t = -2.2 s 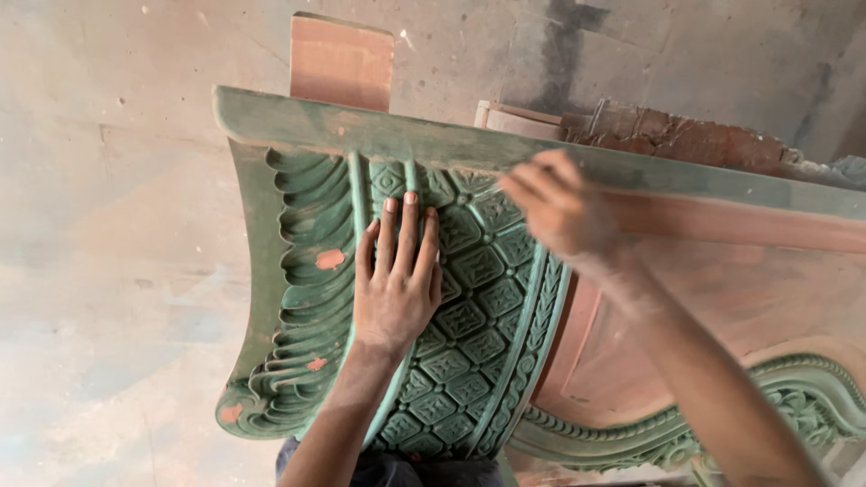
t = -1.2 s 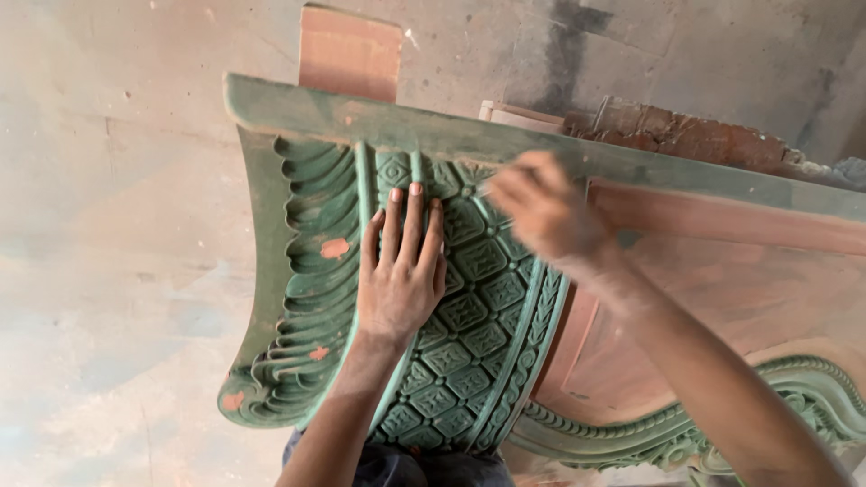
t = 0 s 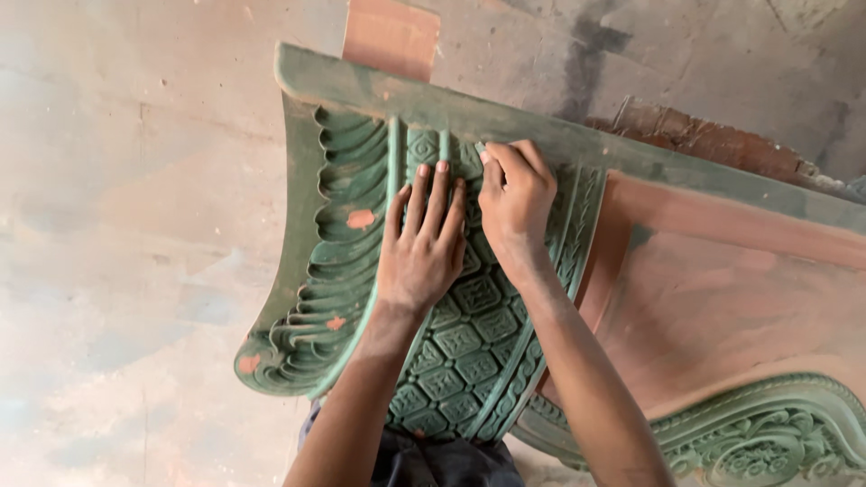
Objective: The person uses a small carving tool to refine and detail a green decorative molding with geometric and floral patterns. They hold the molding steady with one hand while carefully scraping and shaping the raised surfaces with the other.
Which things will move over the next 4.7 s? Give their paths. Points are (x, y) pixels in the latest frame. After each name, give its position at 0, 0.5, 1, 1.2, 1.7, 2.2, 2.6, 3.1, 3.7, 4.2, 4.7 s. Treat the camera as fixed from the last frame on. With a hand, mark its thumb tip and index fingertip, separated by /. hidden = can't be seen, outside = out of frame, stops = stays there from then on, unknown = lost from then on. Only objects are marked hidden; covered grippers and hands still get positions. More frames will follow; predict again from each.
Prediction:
small grey sandpaper piece: (480, 147) (482, 153) (488, 160) (486, 150) (480, 147) (501, 181) (478, 177) (461, 181) (463, 173) (476, 165) (486, 169)
left hand: (455, 227)/(454, 180) (460, 228)/(460, 179) (458, 223)/(459, 175) (457, 227)/(458, 179) (456, 225)/(456, 180) (436, 210)/(422, 163) (433, 210)/(417, 162) (437, 208)/(419, 162) stops
right hand: (486, 162)/(489, 154) (488, 158)/(488, 154) (491, 159)/(490, 156) (487, 168)/(485, 163) (493, 158)/(496, 158) (506, 185)/(507, 176) (503, 183)/(482, 175) (488, 175)/(468, 171) (480, 168)/(467, 165) (489, 167)/(472, 165) (497, 178)/(480, 173)

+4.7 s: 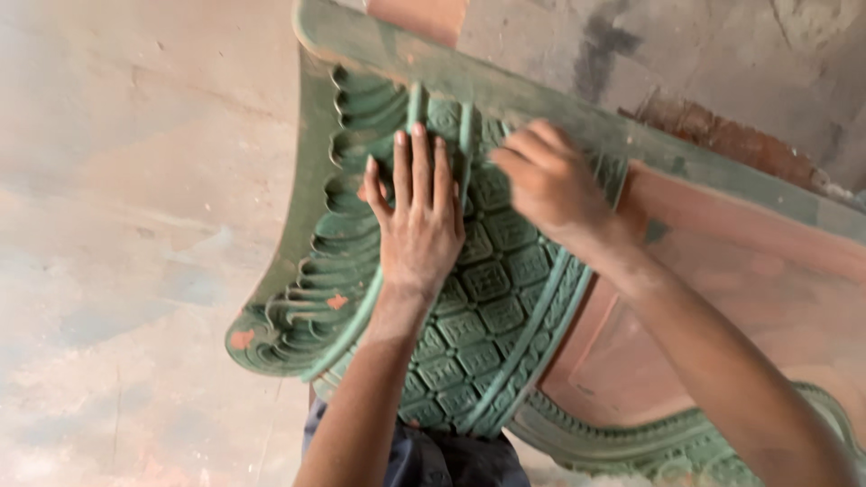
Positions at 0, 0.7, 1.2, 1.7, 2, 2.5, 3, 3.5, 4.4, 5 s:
small grey sandpaper piece: (509, 154) (525, 159) (564, 214) (537, 177) (519, 161) (509, 130) (515, 154) (535, 200) (540, 184) (525, 178)
left hand: (453, 186)/(435, 140) (455, 181)/(439, 133) (450, 181)/(436, 131) (451, 183)/(435, 136) (451, 181)/(436, 136) (451, 172)/(434, 124) stops
right hand: (518, 164)/(502, 158) (545, 172)/(532, 159) (568, 222)/(573, 211) (538, 190)/(548, 180) (518, 153)/(527, 160) (517, 149)/(514, 147) (519, 164)/(521, 155) (538, 205)/(541, 198) (553, 188)/(540, 185) (527, 181)/(528, 174)

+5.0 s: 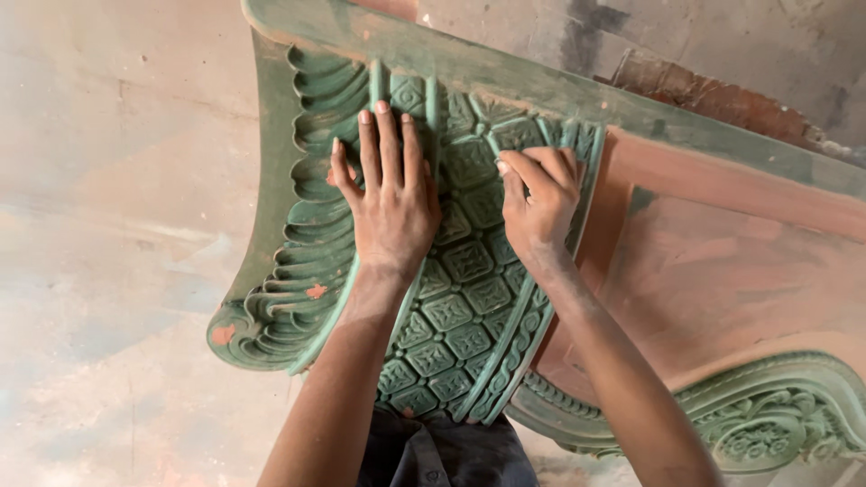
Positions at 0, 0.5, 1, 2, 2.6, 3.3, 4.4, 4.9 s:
small grey sandpaper piece: (499, 162) (505, 163) (496, 152) (449, 163) (445, 173) (457, 180) (445, 174) (442, 171)
left hand: (420, 163)/(400, 114) (423, 153)/(400, 106) stops
right hand: (502, 165)/(501, 158) (513, 157)/(507, 150) (507, 150)/(504, 151) (458, 161)/(453, 152) (459, 182)/(449, 171) (462, 187)/(462, 172) (467, 181)/(453, 173) (463, 186)/(451, 175)

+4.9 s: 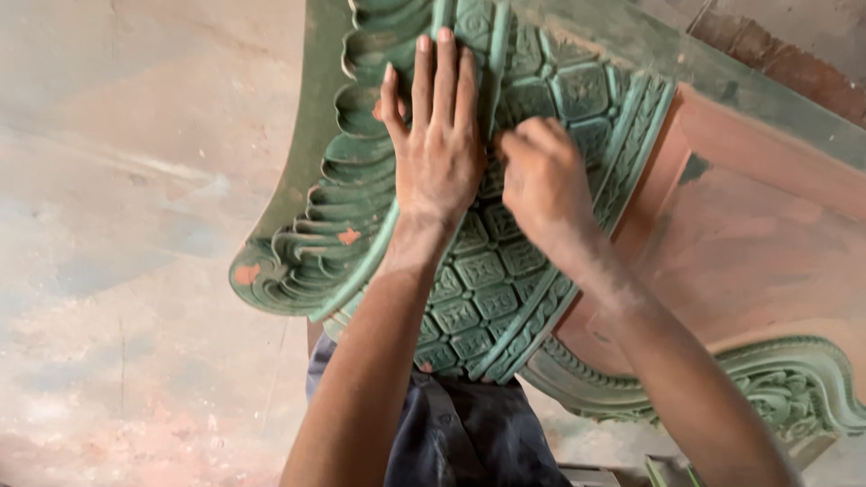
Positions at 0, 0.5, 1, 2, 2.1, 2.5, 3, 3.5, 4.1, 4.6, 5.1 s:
small grey sandpaper piece: (497, 139) (535, 168) (511, 170) (506, 158) (512, 170) (507, 153) (504, 172) (502, 150) (505, 149) (520, 190) (515, 187)
left hand: (472, 123)/(457, 56) (458, 115)/(457, 54) (454, 110)/(451, 52) (458, 112)/(453, 53) (457, 111)/(454, 52) (462, 113)/(454, 52) (457, 112)/(455, 46) (462, 105)/(456, 43) (457, 103)/(452, 41) stops
right hand: (517, 158)/(506, 145) (536, 177)/(539, 167) (522, 164)/(522, 160) (518, 167)/(516, 154) (524, 170)/(520, 158) (515, 161)/(517, 150) (512, 167)/(512, 156) (515, 152)/(513, 149) (517, 157)/(513, 153) (523, 201)/(528, 194) (521, 186)/(523, 178)

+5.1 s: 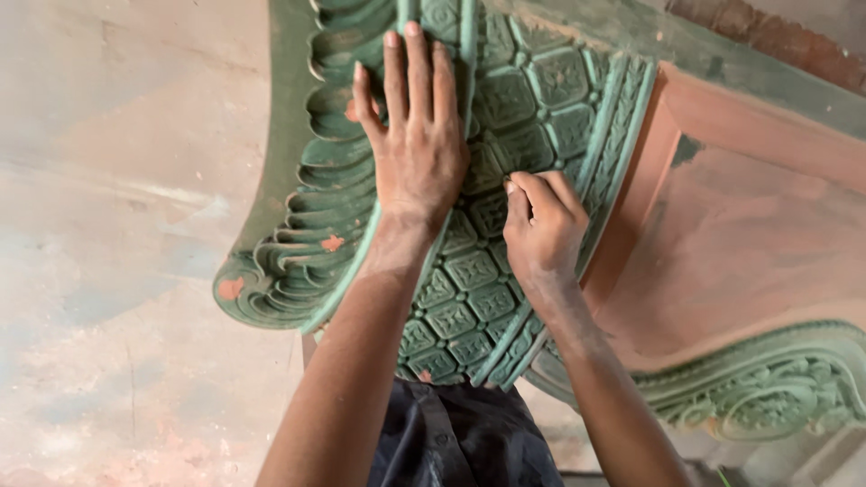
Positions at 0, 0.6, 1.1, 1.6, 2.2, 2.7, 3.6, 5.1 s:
small grey sandpaper piece: (507, 181) (537, 183) (517, 147) (513, 119) (503, 119) (491, 133) hidden (514, 119)
right hand: (513, 180)/(515, 172) (539, 183)/(547, 171) (531, 153)/(530, 138) (537, 109)/(521, 107) (532, 120)/(514, 113) (519, 134)/(502, 128) (513, 142)/(503, 135) (535, 127)/(521, 114)

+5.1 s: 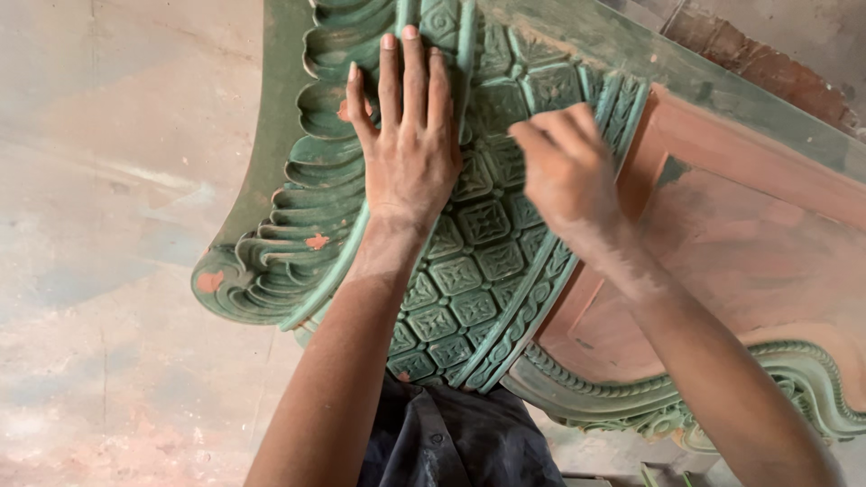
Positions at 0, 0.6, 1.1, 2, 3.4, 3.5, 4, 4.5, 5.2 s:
small grey sandpaper piece: (511, 133) (563, 113) (535, 115) (559, 153) (513, 199) (552, 200) (658, 133) (666, 137) (665, 141)
left hand: (440, 107)/(428, 49) (443, 101)/(431, 44) (448, 90)/(437, 32) (452, 89)/(436, 33) (520, 211)/(516, 183) (512, 192)/(508, 171) (534, 159)/(550, 146) (540, 155)/(559, 142) (538, 132)/(534, 130)
right hand: (532, 141)/(519, 128) (573, 124)/(574, 115) (542, 112)/(544, 112) (565, 160)/(576, 151) (527, 238)/(525, 216) (561, 223)/(554, 214) (622, 143)/(641, 137) (620, 134)/(647, 128) (624, 136)/(642, 132)

